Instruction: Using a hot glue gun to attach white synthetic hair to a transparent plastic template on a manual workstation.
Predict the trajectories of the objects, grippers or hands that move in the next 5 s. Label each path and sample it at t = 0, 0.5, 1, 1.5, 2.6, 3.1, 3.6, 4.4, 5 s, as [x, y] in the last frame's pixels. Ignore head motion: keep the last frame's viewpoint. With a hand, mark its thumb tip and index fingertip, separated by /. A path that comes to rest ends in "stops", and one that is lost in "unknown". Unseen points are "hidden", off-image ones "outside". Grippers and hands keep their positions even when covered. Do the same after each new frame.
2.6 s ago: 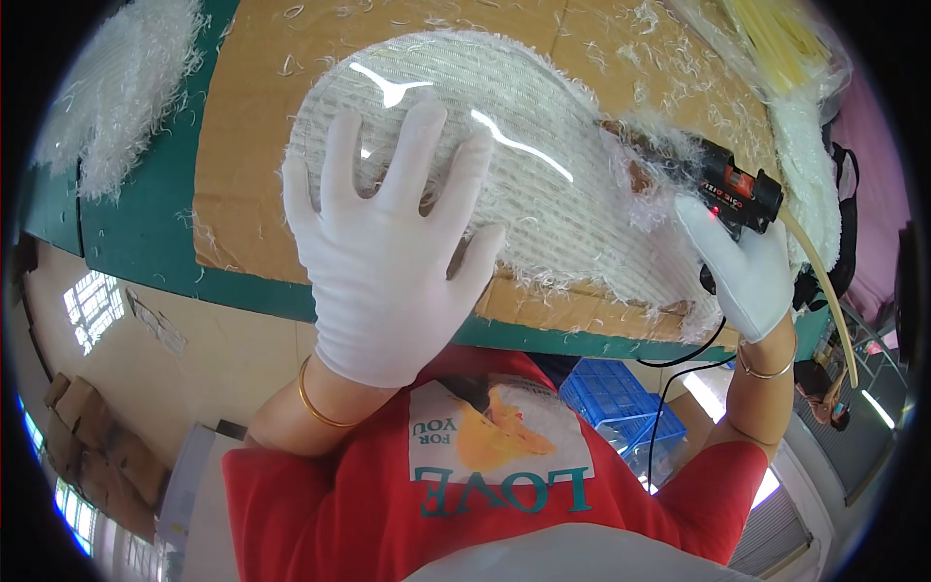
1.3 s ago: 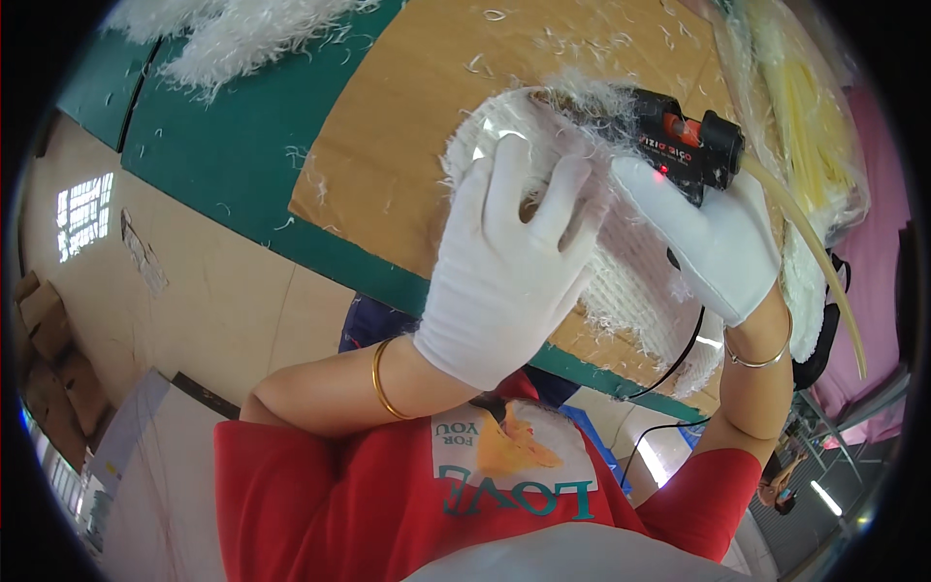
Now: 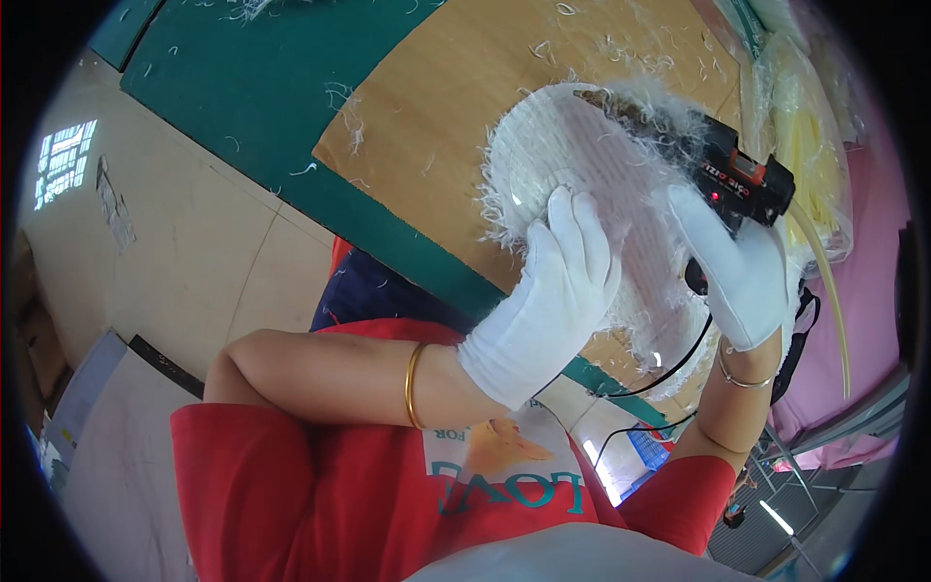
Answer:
black hot glue gun: [720, 167] [693, 157] [670, 188] [672, 189] [668, 239] [685, 240] [668, 242] [710, 204] [691, 197]
left hand: [567, 280]/[595, 220] [579, 303]/[603, 233] [577, 290]/[595, 237] [578, 295]/[590, 237] [589, 308]/[567, 276] [579, 306]/[572, 268] [564, 303]/[569, 270] [583, 304]/[578, 241] [574, 308]/[575, 243]
right hand: [661, 202]/[663, 176] [638, 205]/[644, 178] [618, 230]/[623, 192] [620, 238]/[628, 200] [627, 280]/[632, 234] [632, 287]/[640, 238] [626, 280]/[633, 239] [654, 247]/[652, 200] [644, 244]/[649, 200]

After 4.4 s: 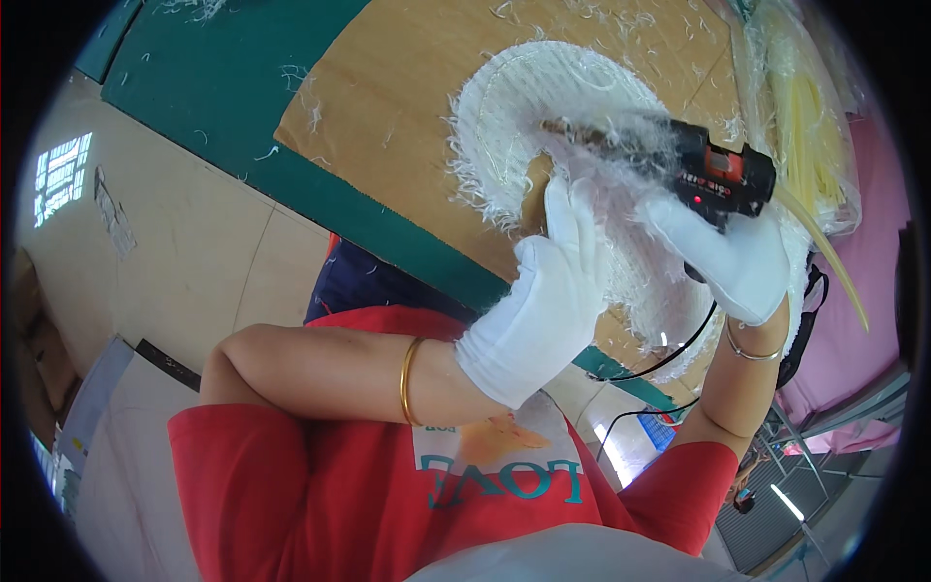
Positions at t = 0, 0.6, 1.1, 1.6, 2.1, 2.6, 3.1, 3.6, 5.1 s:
black hot glue gun: [703, 167] [682, 161] [688, 165] [695, 189] [692, 230] [692, 232] [678, 273] [682, 304] [677, 304]
left hand: [576, 281]/[566, 214] [568, 286]/[562, 217] [570, 290]/[580, 213] [537, 306]/[563, 240] [517, 317]/[546, 256] [501, 314]/[537, 275] [522, 299]/[549, 295] [537, 291]/[539, 299] [527, 289]/[551, 291]
right hand: [645, 214]/[642, 167] [633, 212]/[637, 166] [638, 212]/[645, 171] [650, 226]/[656, 185] [650, 264]/[654, 224] [646, 270]/[652, 239] [641, 305]/[643, 268] [650, 331]/[656, 290] [645, 332]/[646, 296]

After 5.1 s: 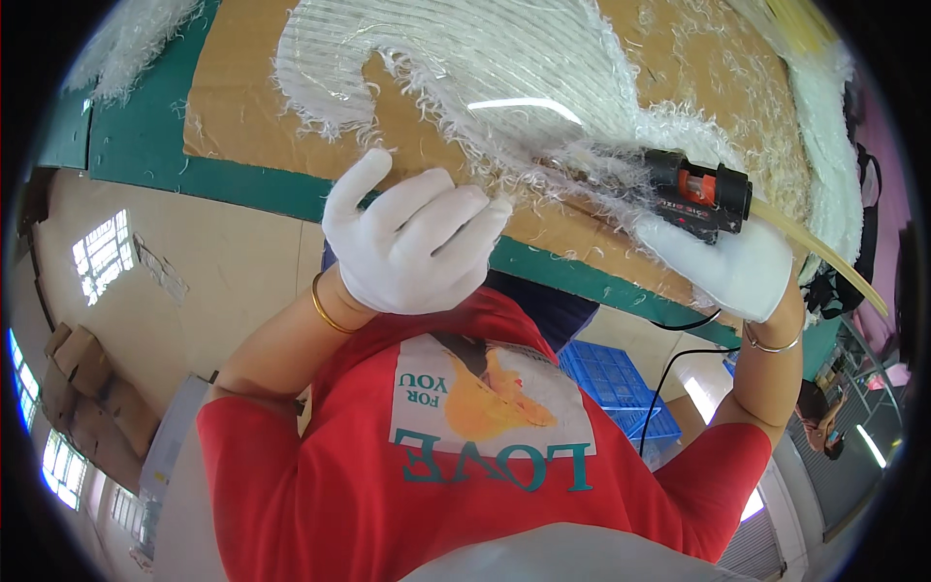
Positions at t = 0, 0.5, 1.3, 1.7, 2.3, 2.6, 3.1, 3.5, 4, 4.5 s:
black hot glue gun: [679, 191] [708, 212] [705, 231] [704, 231] [703, 257] [704, 262] [715, 270] [746, 286] [712, 271] [673, 249]
left hand: [470, 214]/[495, 208] [475, 211]/[493, 212] [473, 211]/[498, 198] [481, 213]/[506, 201] [459, 204]/[484, 189] [448, 200]/[477, 186] [421, 199]/[461, 182] stops
right hand: [640, 235]/[640, 193] [667, 251]/[667, 204] [666, 266]/[666, 225] [665, 262]/[669, 226] [667, 285]/[675, 248] [664, 286]/[674, 254] [675, 291]/[675, 253] [703, 296]/[701, 272] [674, 289]/[678, 258] [643, 278]/[649, 242]

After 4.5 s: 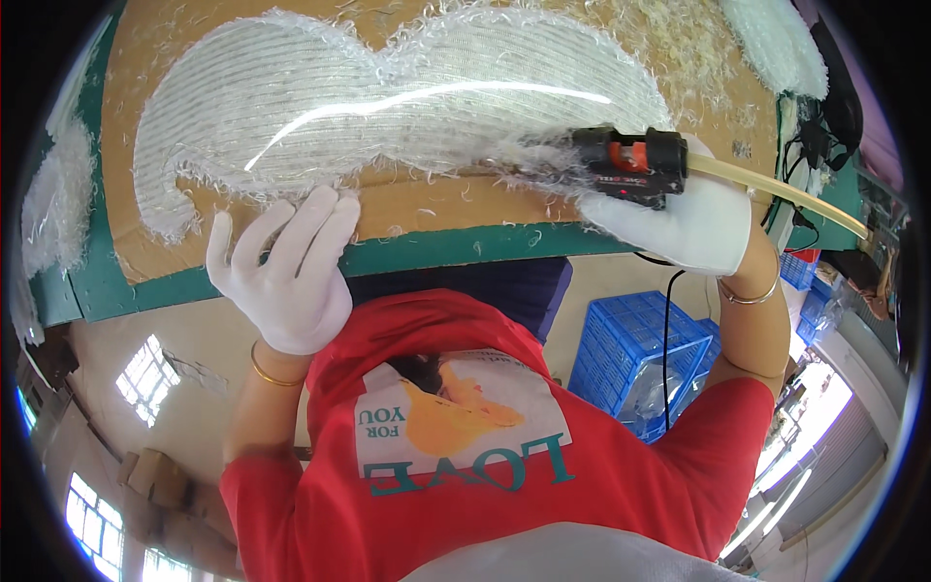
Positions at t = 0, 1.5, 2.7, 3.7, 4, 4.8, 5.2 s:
black hot glue gun: [614, 162] [680, 158] [712, 164] [715, 217] [762, 204] [787, 148] [787, 148]
left hand: [315, 238]/[343, 203] [300, 241]/[328, 206] [292, 240]/[316, 205] [292, 234]/[322, 199] [304, 244]/[330, 208] unknown
right hand: [587, 213]/[586, 167] [643, 195]/[645, 176] [671, 195]/[672, 176] [676, 242]/[677, 210] [756, 213]/[732, 188] outside [338, 11]/outside

